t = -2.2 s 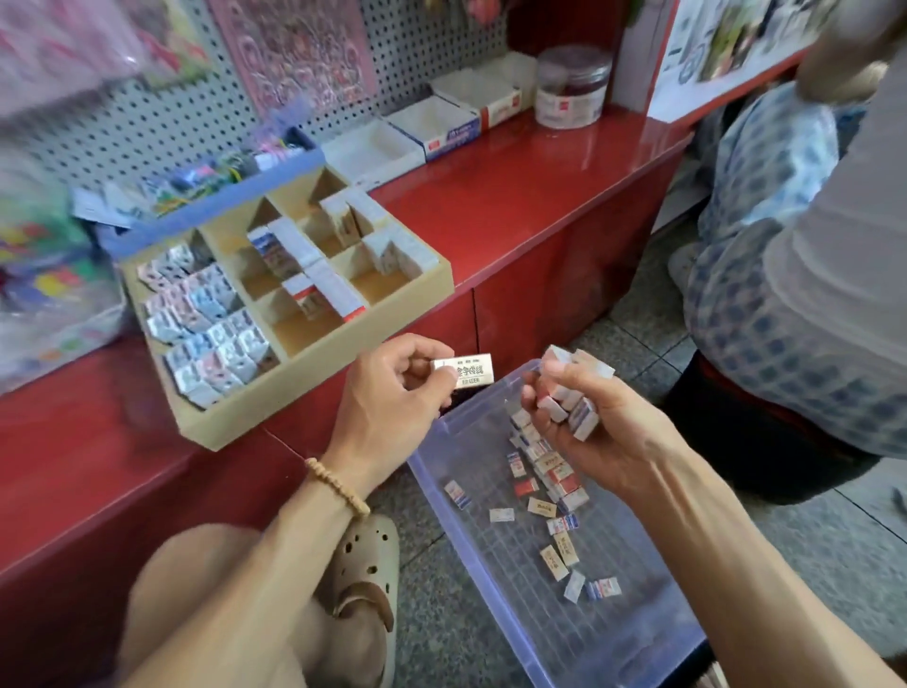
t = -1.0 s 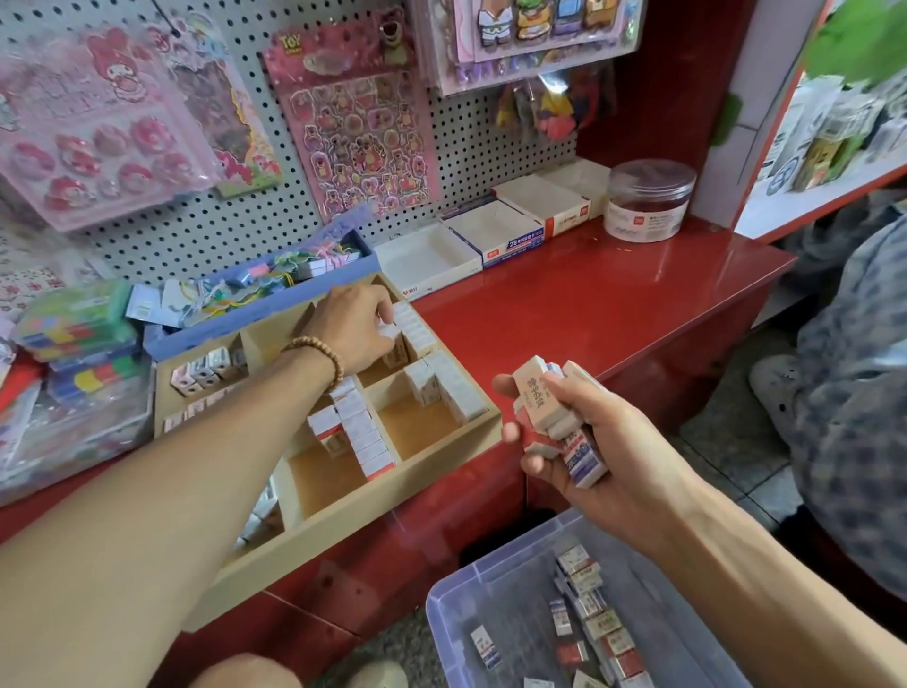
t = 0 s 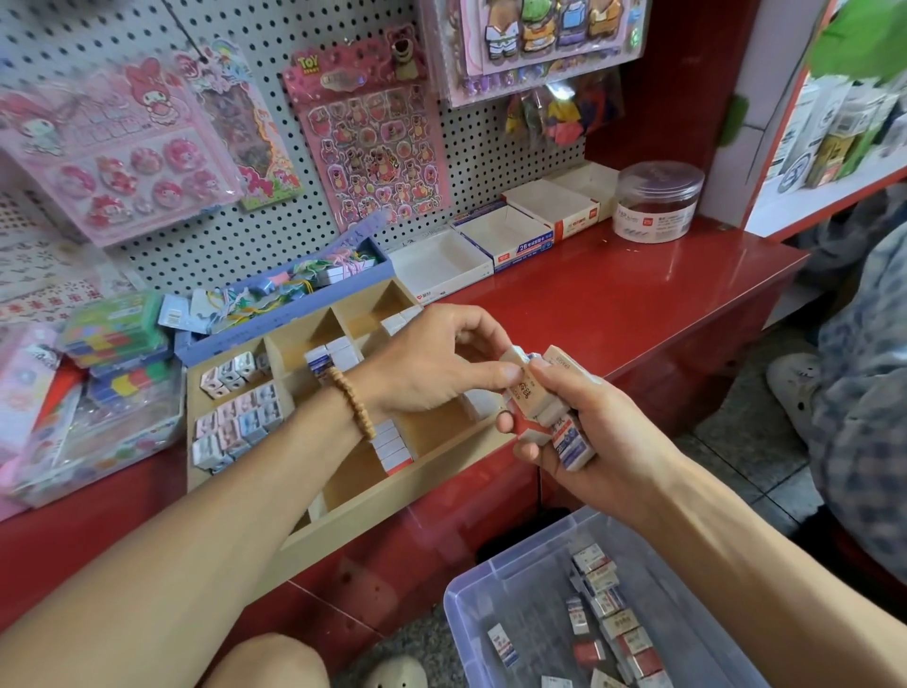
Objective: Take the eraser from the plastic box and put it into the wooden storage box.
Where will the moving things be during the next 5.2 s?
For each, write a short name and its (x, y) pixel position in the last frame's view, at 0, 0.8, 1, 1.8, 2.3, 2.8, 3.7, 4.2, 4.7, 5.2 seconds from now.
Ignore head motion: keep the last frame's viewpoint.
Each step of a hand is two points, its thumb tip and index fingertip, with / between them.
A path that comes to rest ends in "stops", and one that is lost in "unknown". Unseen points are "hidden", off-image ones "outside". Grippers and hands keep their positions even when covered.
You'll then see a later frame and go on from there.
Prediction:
handful of small erasers: (550, 411) (556, 413) (557, 410) (546, 434) (551, 416) (557, 423) (539, 437) (486, 422) hidden hidden
beige eraser: (529, 390) (406, 341) (410, 343) hidden hidden hidden hidden hidden hidden hidden
beige eraser: hidden hidden (549, 388) (508, 371) (447, 327) (410, 345) hidden hidden hidden hidden
blue and white eraser: hidden hidden (526, 380) (524, 380) (522, 380) (525, 371) (453, 384) (313, 375) (326, 373) (322, 369)
red and white eraser: hidden hidden hidden hidden hidden (555, 427) (530, 426) (464, 411) stops
blue and white eraser: (571, 443) (578, 442) (581, 442) (571, 458) (573, 444) (580, 456) (558, 464) (515, 462) (522, 462) (529, 461)
left hand: (516, 375)/(509, 359) (415, 341)/(411, 325) (415, 343)/(412, 326) (518, 357)/(517, 361) (443, 317)/(445, 308) (416, 346)/(416, 334) (440, 362)/(442, 357) (311, 369)/(315, 352) (319, 367)/(322, 359) (326, 375)/(323, 358)
right hand: (521, 360)/(500, 369) (559, 383)/(514, 374) (542, 386)/(514, 378) (501, 381)/(496, 375) (517, 391)/(500, 371) (514, 382)/(511, 382) (504, 385)/(492, 401) (455, 401)/(452, 366) (458, 379)/(456, 382) (465, 381)/(468, 392)

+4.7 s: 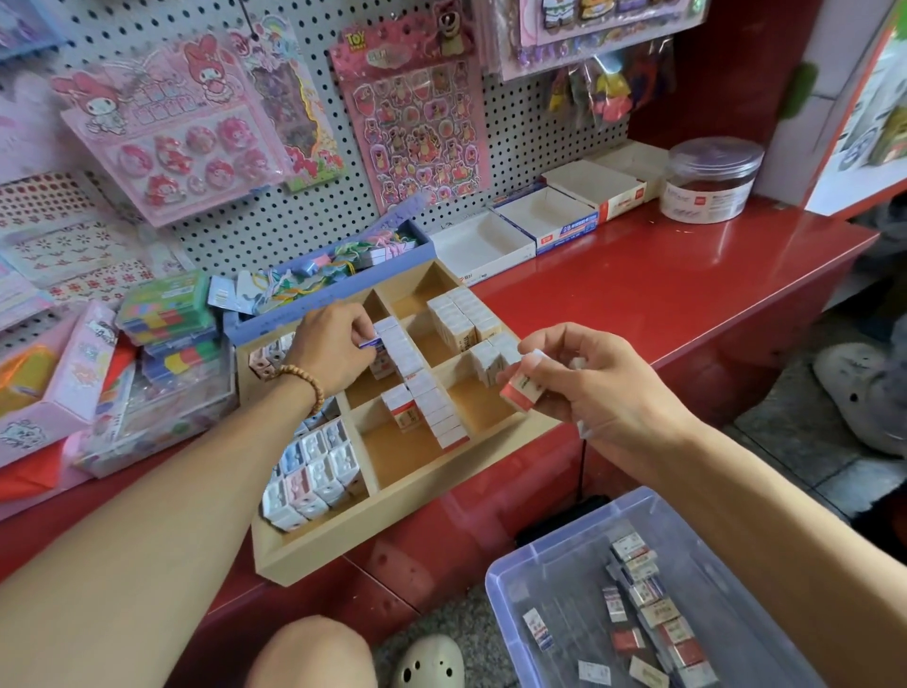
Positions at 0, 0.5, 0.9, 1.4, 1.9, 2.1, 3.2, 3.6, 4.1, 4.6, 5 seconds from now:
red and white eraser: (524, 386) (523, 388) (504, 398) (382, 412) (402, 408) stops
blue and white eraser: (587, 440) (594, 440) (575, 450) (597, 474) (563, 465) (541, 450) (356, 352) (374, 356) stops
left hand: (368, 346)/(371, 338) (374, 355)/(372, 338) (490, 385)/(489, 383) (371, 387)/(377, 390) (406, 421)/(409, 405) (408, 421)/(409, 406) (361, 354)/(352, 337) (375, 355)/(367, 341) (371, 352)/(363, 337) (513, 548)/(504, 543) outside
right hand: (520, 356)/(519, 358) (526, 358)/(530, 369) (500, 360)/(506, 374) (547, 377)/(517, 429) (548, 441)/(522, 402) (533, 424)/(527, 407) (466, 388)/(468, 407) (468, 367)/(469, 376) (499, 375)/(497, 386) (571, 434)/(571, 441) (693, 565)/(690, 568)

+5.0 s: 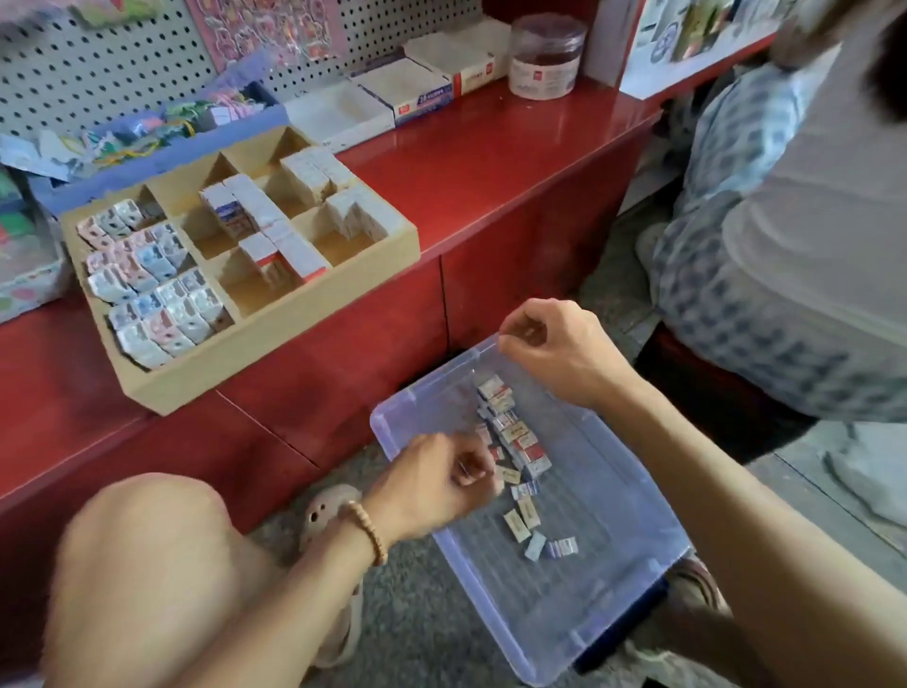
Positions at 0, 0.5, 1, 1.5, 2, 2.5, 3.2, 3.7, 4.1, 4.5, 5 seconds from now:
handful of assorted erasers: hidden (533, 450) (522, 457) (507, 476) (514, 468) (521, 436) (520, 328) (471, 259) (423, 238) (425, 236) (415, 238)
blue and white eraser: hidden hidden hidden hidden hidden (536, 451) (454, 265) (260, 190) (181, 181) (217, 196) (218, 192)
beige eraser: hidden hidden hidden hidden hidden (517, 413) (515, 298) (459, 225) (410, 205) (413, 205) (402, 207)
red and white eraser: hidden hidden hidden hidden hidden (515, 433) (510, 322) (460, 252) (411, 231) (413, 231) (405, 234)
red and white eraser: hidden hidden hidden hidden hidden hidden (523, 353) (477, 285) (430, 265) (432, 263) (422, 265)
left hand: (502, 481)/(490, 481) (499, 512)/(489, 514) (490, 498)/(480, 498) (492, 497)/(479, 497) (491, 497)/(478, 498) (540, 465)/(512, 442) (442, 286)/(468, 276) (294, 211)/(299, 199) (214, 204)/(200, 189) (234, 223)/(227, 198) (257, 169)/(239, 140)
right hand: (501, 336)/(501, 339) (521, 455)/(536, 446) (508, 471)/(533, 453) (498, 486)/(515, 465) (503, 465)/(509, 455) (530, 405)/(497, 420) (529, 285)/(495, 306) (473, 207)/(435, 235) (415, 183)/(384, 208) (422, 184)/(392, 206) (412, 189)/(381, 199)

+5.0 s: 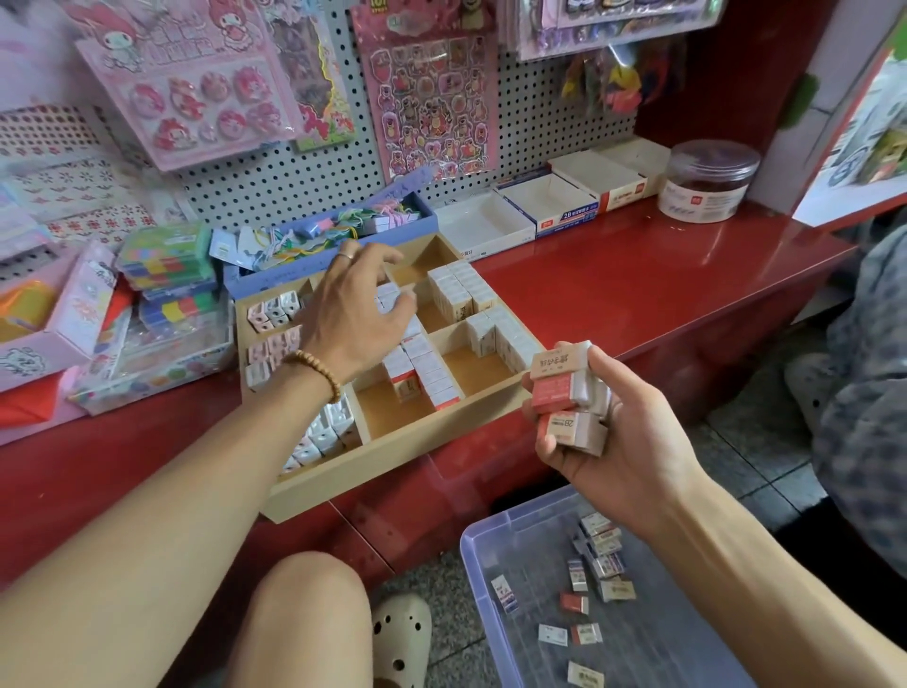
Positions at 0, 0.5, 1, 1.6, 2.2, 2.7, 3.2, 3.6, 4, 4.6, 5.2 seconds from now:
handful of assorted erasers: (570, 397) (572, 401) (587, 413) (594, 409) (592, 407) (603, 422) (613, 414) (610, 404) (588, 424) (581, 442) (570, 447)
beige eraser: (560, 360) (550, 359) (454, 278) (469, 297) hidden hidden hidden hidden hidden hidden hidden
white eraser: hidden hidden (581, 376) (589, 374) (589, 369) (537, 331) (494, 339) (493, 339) (490, 339) stops
red and white eraser: (558, 390) (560, 397) (578, 410) (585, 404) (582, 403) (585, 406) (594, 389) (593, 376) (554, 388) (399, 373) (402, 378)
blue and white eraser: hidden hidden hidden hidden hidden hidden hidden hidden (598, 392) (571, 413) (549, 412)
red and white eraser: (574, 430) (577, 435) (592, 443) (599, 438) (597, 438) (610, 434) (616, 432) (615, 426) (586, 449) (582, 462) (579, 469)
left hand: (411, 290)/(400, 262) (554, 368)/(545, 354) (460, 287)/(462, 264) (469, 290)/(469, 286) (541, 312)/(528, 330) (534, 328)/(519, 319) (492, 331)/(499, 316) (499, 318)/(497, 315) (544, 394)/(533, 378) (402, 377)/(397, 360) (413, 392)/(409, 380)
right hand: (574, 344)/(537, 349) (562, 352)/(527, 352) (560, 377)/(541, 363) (572, 369)/(552, 363) (583, 360)/(551, 356) (576, 373)/(564, 368) (586, 376)/(571, 377) (591, 369)/(563, 366) (561, 386)/(533, 373) (565, 396)/(533, 399) (558, 398)/(527, 402)

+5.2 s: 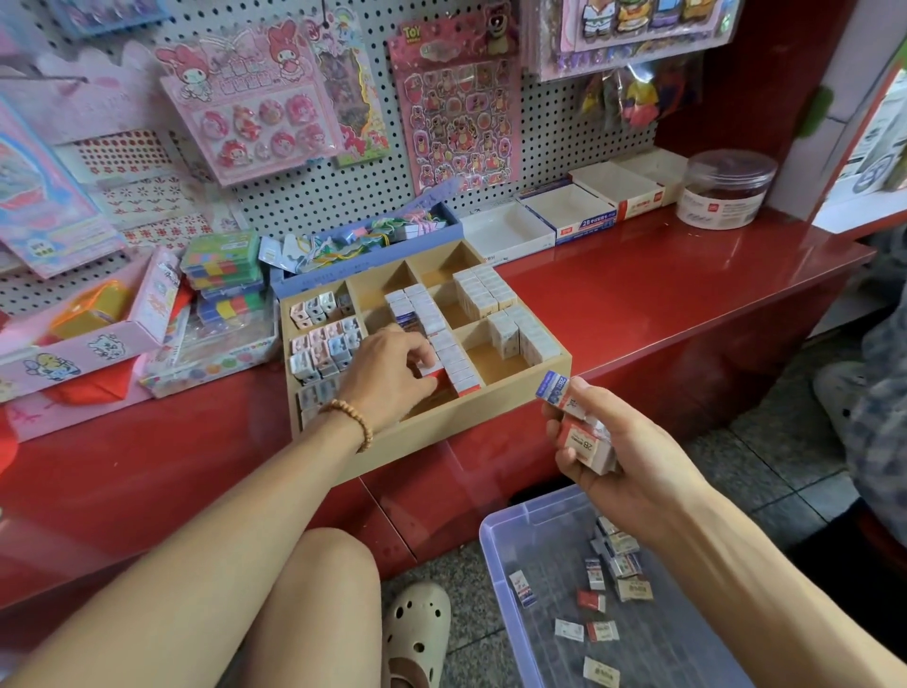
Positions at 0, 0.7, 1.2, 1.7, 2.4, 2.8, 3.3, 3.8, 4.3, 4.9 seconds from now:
handful of assorted erasers: (578, 426) (591, 425) (596, 411) (591, 411) (582, 417) (589, 431) (595, 434) (591, 430) (590, 432) hidden
blue and white eraser: (558, 392) (561, 373) (401, 303) (405, 311) stops
red and white eraser: hidden hidden (588, 383) (581, 384) (559, 376) (551, 386) (423, 376) (433, 372) (434, 375) hidden
red and white eraser: (585, 445) (592, 438) (599, 427) (599, 431) (589, 432) (588, 433) (583, 434) (580, 424) (568, 413) (417, 369)
white eraser: hidden hidden hidden hidden hidden hidden (610, 436) (599, 439) (596, 438) (587, 422)
left hand: (437, 381)/(434, 369) (553, 384)/(548, 361) (393, 301)/(401, 284) (406, 322)/(410, 305) (461, 307)/(452, 314) (537, 386)/(539, 378) (416, 367)/(422, 364) (443, 382)/(437, 376) (573, 414)/(571, 413) (411, 359)/(412, 359)
right hand: (567, 380)/(540, 387) (570, 368)/(546, 375) (577, 388)/(553, 377) (563, 387)/(554, 375) (562, 377)/(563, 377) (564, 374)/(551, 369) (574, 408)/(547, 395) (565, 392)/(544, 397) (567, 391)/(541, 388) (574, 430)/(560, 408)

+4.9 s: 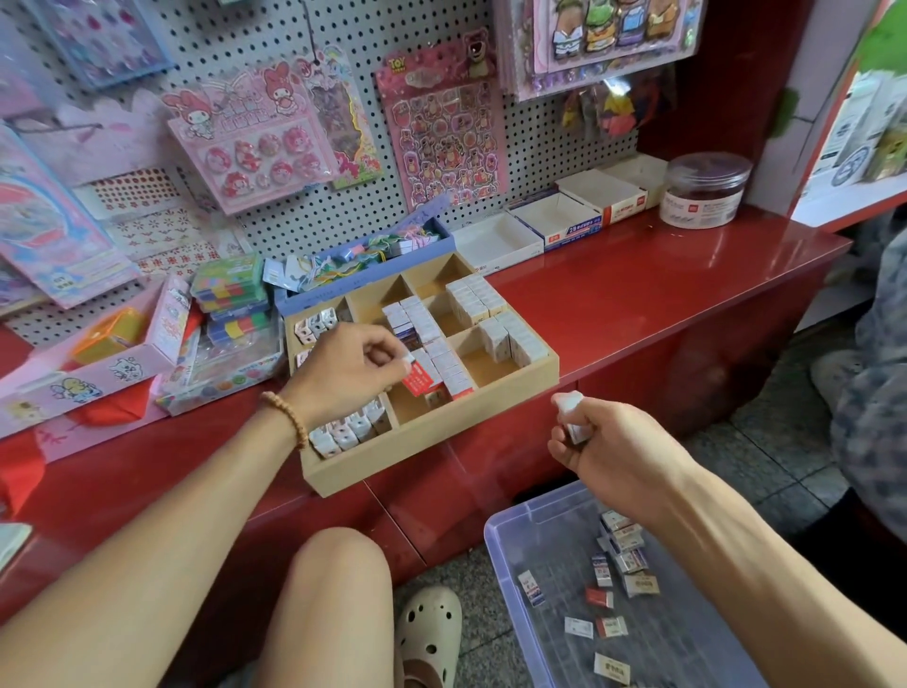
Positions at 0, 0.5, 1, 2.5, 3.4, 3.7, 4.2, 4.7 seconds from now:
red and white eraser: (414, 376) (432, 389) hidden hidden (424, 383) hidden hidden hidden
white eraser: (572, 417) (558, 406) (542, 400) (504, 341) hidden hidden hidden hidden
handful of mixed erasers: hidden hidden hidden hidden (634, 569) (634, 569) (623, 573) (602, 585)
left hand: (407, 366)/(407, 366) (438, 394)/(437, 391) (493, 361)/(490, 362) (535, 345)/(528, 341) (639, 682)/(630, 682) (611, 651)/(598, 646) (596, 648)/(583, 637) (600, 636)/(585, 631)
right hand: (561, 425)/(547, 405) (541, 402)/(537, 397) (534, 406)/(523, 393) (638, 376)/(627, 375) (675, 587)/(672, 588) (629, 604)/(649, 592) (607, 592)/(625, 572) (577, 604)/(600, 579)

